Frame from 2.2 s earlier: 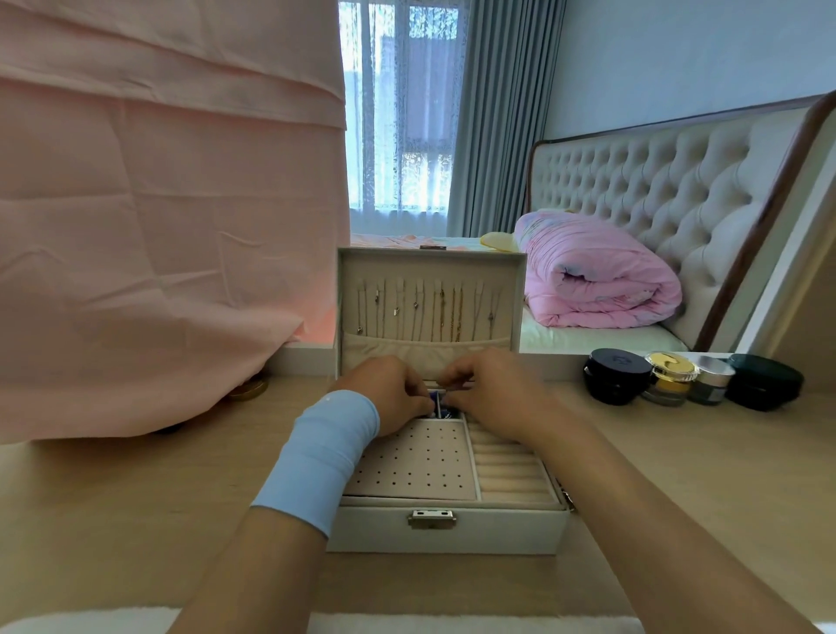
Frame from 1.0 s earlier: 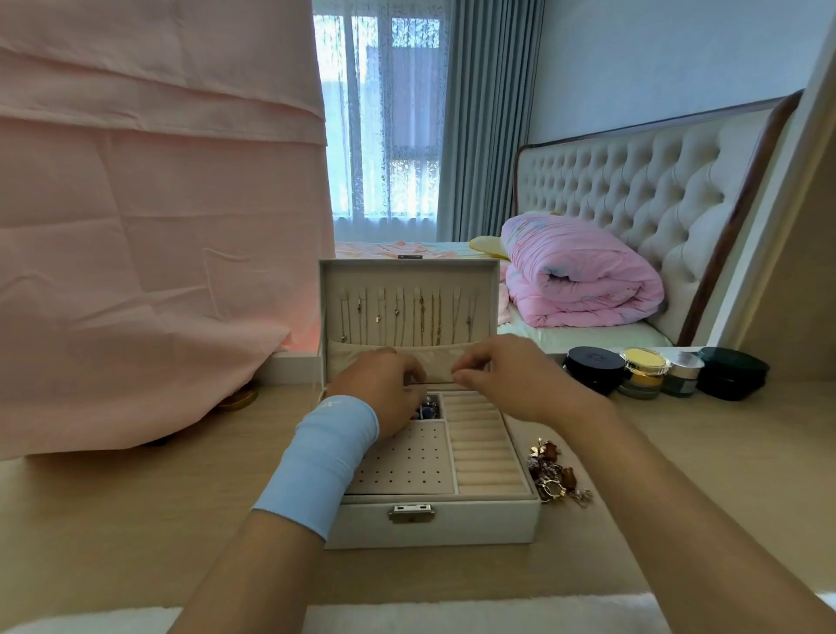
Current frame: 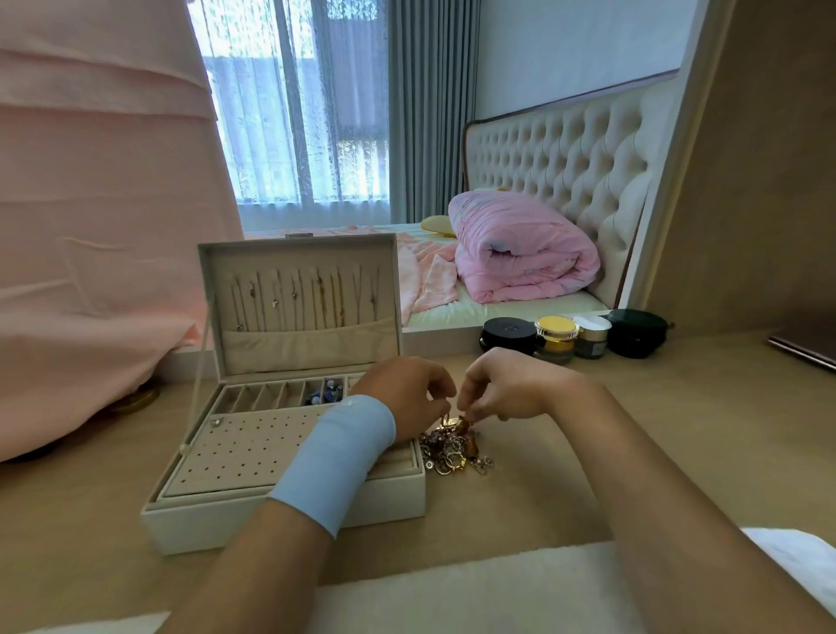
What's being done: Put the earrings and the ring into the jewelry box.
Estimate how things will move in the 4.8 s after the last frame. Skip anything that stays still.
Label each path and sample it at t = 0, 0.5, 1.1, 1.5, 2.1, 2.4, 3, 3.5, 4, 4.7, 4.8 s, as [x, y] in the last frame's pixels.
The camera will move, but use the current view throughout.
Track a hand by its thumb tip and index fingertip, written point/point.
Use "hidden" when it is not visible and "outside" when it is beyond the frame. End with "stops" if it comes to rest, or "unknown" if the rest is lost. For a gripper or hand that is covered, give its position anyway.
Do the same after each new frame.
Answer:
amber drop earring: [462, 425] [451, 393] [440, 369] [434, 351] [294, 349] [269, 357] [264, 378] [274, 390] [283, 402] stops
amber drop earring: [469, 446] [469, 446] [468, 444] [476, 443] [376, 377] [303, 356] [288, 382] [294, 392] hidden hidden hidden
left hand: [448, 400]/[456, 393] [459, 407]/[460, 382] [443, 372]/[443, 367] [432, 354]/[438, 355] [292, 357]/[301, 348] [276, 364]/[276, 357] [262, 377]/[263, 378] [252, 374]/[270, 369] [259, 377]/[275, 375] [431, 374]/[434, 368] [437, 378]/[445, 376]
right hand: [464, 415]/[459, 410] [458, 395]/[452, 400] [461, 424]/[469, 425] [474, 438]/[465, 428] [378, 363]/[365, 358] [294, 359]/[296, 348] [284, 380]/[284, 385] [296, 384]/[285, 390] [303, 384]/[290, 390] [449, 410]/[430, 396] [447, 411]/[433, 401]

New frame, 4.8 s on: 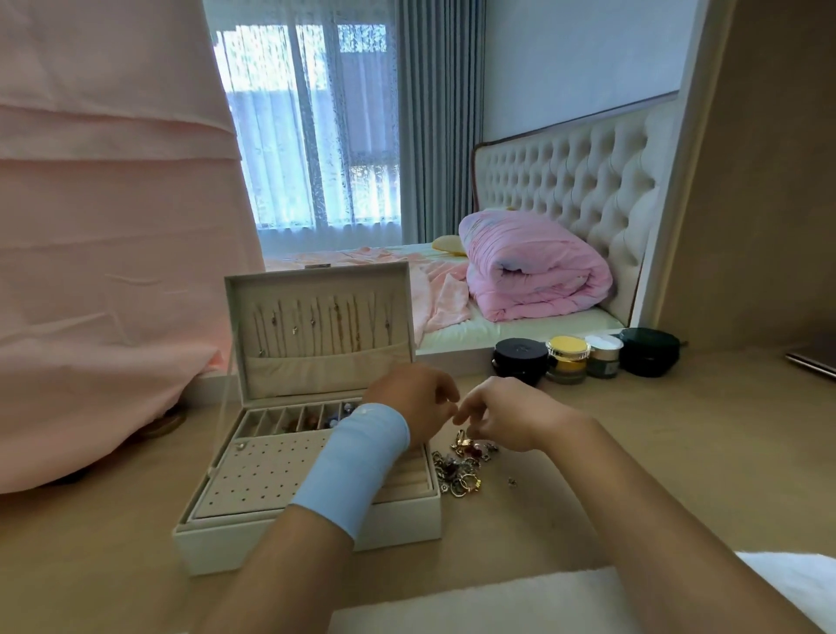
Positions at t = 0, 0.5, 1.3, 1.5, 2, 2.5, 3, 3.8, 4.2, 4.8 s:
ornate gold ring: [462, 441] [454, 393] [385, 361] [382, 360] [385, 362] [382, 396] [380, 399] [385, 406] hidden hidden
wide gold ring: [469, 482] [469, 482] [469, 482] [469, 482] [469, 482] [469, 482] [469, 482] [469, 482] [456, 474] [467, 461]
left hand: [454, 399]/[461, 396] [449, 388]/[447, 387] [387, 351]/[387, 346] [387, 355]/[383, 354] [394, 367]/[387, 366] [382, 386]/[392, 382] [384, 400]/[386, 397] [380, 409]/[386, 405] [438, 406]/[438, 407] [451, 436]/[456, 429]
right hand: [465, 431]/[451, 422] [454, 384]/[450, 389] [396, 354]/[389, 352] [393, 361]/[388, 350] [395, 369]/[393, 363] [390, 390]/[388, 390] [391, 400]/[382, 393] [396, 405]/[385, 408] [459, 487]/[453, 462] [480, 453]/[474, 456]

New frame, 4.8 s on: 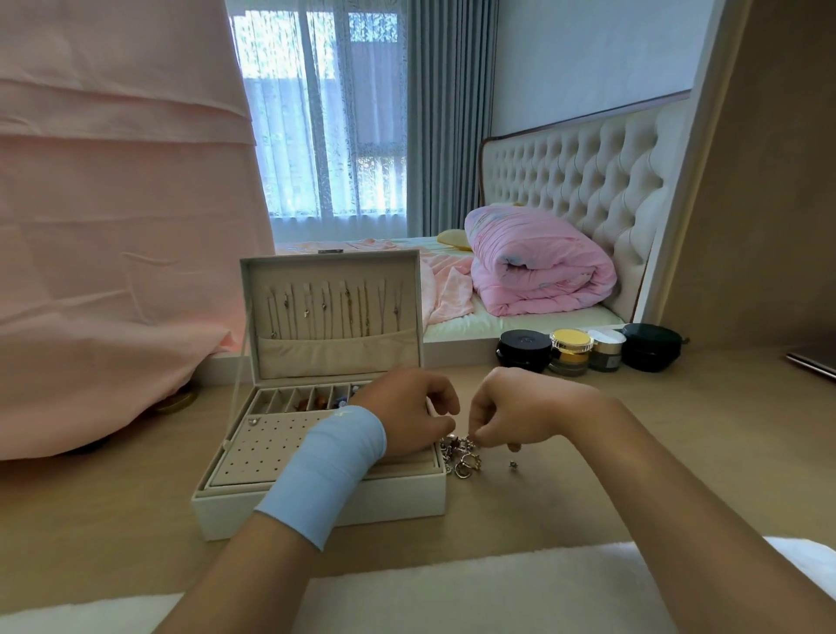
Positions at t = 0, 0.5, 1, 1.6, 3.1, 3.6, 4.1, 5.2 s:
wide gold ring: [468, 446] [458, 430] [420, 381] [402, 439] [394, 462] stops
silver ring: [462, 469] [462, 469] [462, 469] [462, 469] [462, 469] [462, 469] [456, 470] [402, 439]
left hand: [453, 421]/[458, 414] [456, 424]/[460, 413] [418, 385]/[419, 377] [398, 448]/[394, 445] [390, 458]/[397, 455] [394, 456]/[397, 449] [438, 423]/[445, 420] [400, 440]/[398, 439]
right hand: [481, 439]/[475, 442] [463, 430]/[462, 434] [425, 386]/[423, 385] [406, 430]/[405, 439] [396, 454]/[397, 454] [430, 427]/[435, 426] [456, 482]/[459, 462] [398, 441]/[404, 446]

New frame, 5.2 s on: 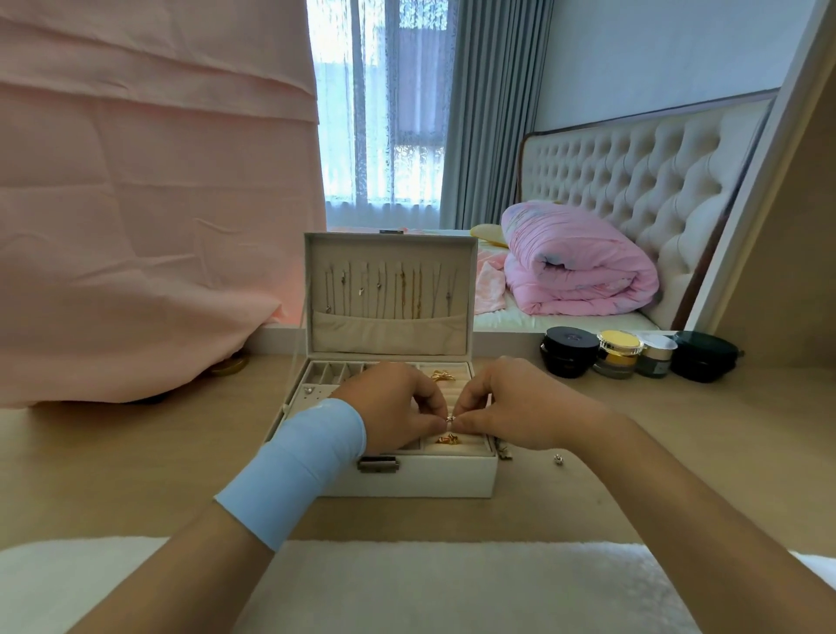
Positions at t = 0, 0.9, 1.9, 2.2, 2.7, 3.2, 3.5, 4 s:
silver ring: hidden hidden [500, 430] [514, 420] [489, 378] [474, 382] [451, 385] [438, 386]
silver ring: hidden hidden hidden [498, 428] [498, 428] [497, 426] [503, 416] [451, 385]
left hand: [448, 420]/[446, 419] [438, 421]/[443, 417] [504, 395]/[504, 394] [504, 399]/[508, 399] [490, 376]/[491, 375] [470, 373]/[482, 376] [446, 385]/[457, 380] [432, 382]/[448, 373]
right hand: [447, 421]/[452, 426] [445, 420]/[442, 420] [509, 429]/[503, 417] [515, 407]/[510, 417] [497, 374]/[491, 385] [491, 424]/[492, 416] [499, 414]/[496, 408] [456, 376]/[455, 370]

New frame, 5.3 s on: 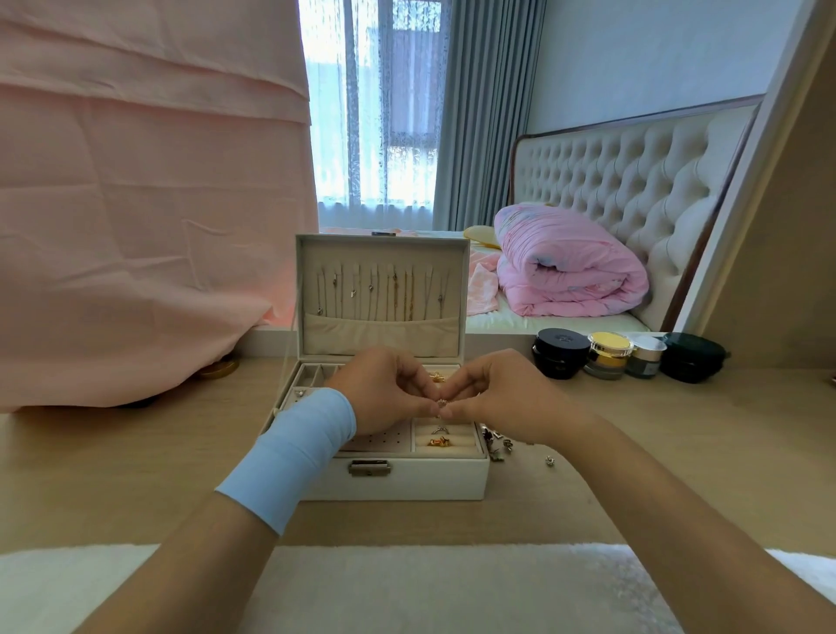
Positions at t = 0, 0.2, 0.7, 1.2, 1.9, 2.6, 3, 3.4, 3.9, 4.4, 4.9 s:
silver ring: hidden hidden [446, 394] [445, 399] [439, 393] [439, 408] stops
red stud earring: [487, 438] [487, 438] [487, 438] [487, 438] [487, 438] [487, 438] [487, 438] [487, 438] [496, 411] [497, 388] [497, 384]
small silver earring: hidden hidden hidden hidden hidden hidden hidden hidden [488, 399] [491, 383] [485, 381]
left hand: [442, 408]/[438, 401] [439, 414]/[437, 406] [432, 410]/[445, 403] [436, 413]/[450, 411] [438, 395]/[437, 387] [432, 398]/[443, 392] [441, 407]/[439, 407] [459, 386]/[468, 381] [488, 391]/[495, 387] [489, 391]/[495, 374] [497, 392]/[490, 377]
right hand: [440, 416]/[439, 400] [439, 409]/[435, 405] [455, 384]/[442, 384] [442, 393]/[435, 389] [441, 397]/[437, 381] [448, 398]/[441, 403] [475, 371]/[465, 374] [487, 417]/[480, 415] [483, 404]/[486, 411] [498, 375]/[487, 379] [493, 368]/[483, 375]

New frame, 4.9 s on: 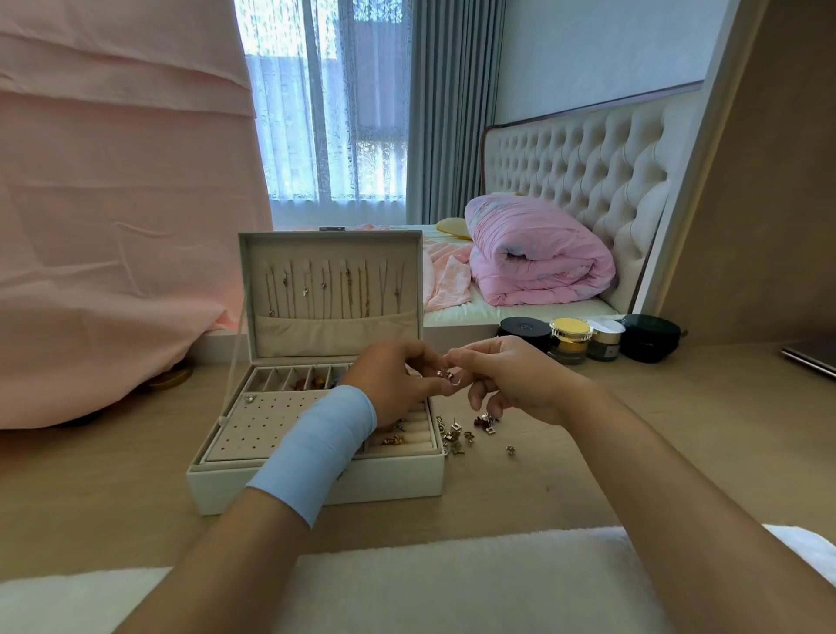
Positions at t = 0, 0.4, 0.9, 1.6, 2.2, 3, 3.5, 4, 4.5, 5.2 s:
red stud earring: [451, 376] [440, 368] [371, 361] [224, 350] [240, 338] [244, 345] [203, 376] [212, 419] [223, 425] [217, 429]
small silver earring: [441, 374] [444, 371] [395, 357] [266, 362] hidden hidden hidden hidden hidden hidden
left hand: [453, 385]/[446, 370] [443, 380]/[445, 363] [363, 360]/[376, 354] [227, 345]/[236, 341] [243, 334]/[242, 337] [248, 348]/[253, 361] [219, 377]/[223, 392] [212, 416]/[220, 404] [209, 418]/[227, 415] [215, 408]/[227, 397]
right hand: [448, 360]/[440, 368] [448, 377]/[436, 370] [407, 363]/[399, 355] [267, 361]/[264, 360] [255, 347]/[239, 325] [255, 364]/[242, 339] [222, 380]/[203, 364] [219, 414]/[223, 407] [240, 415]/[225, 417] [249, 406]/[235, 400]

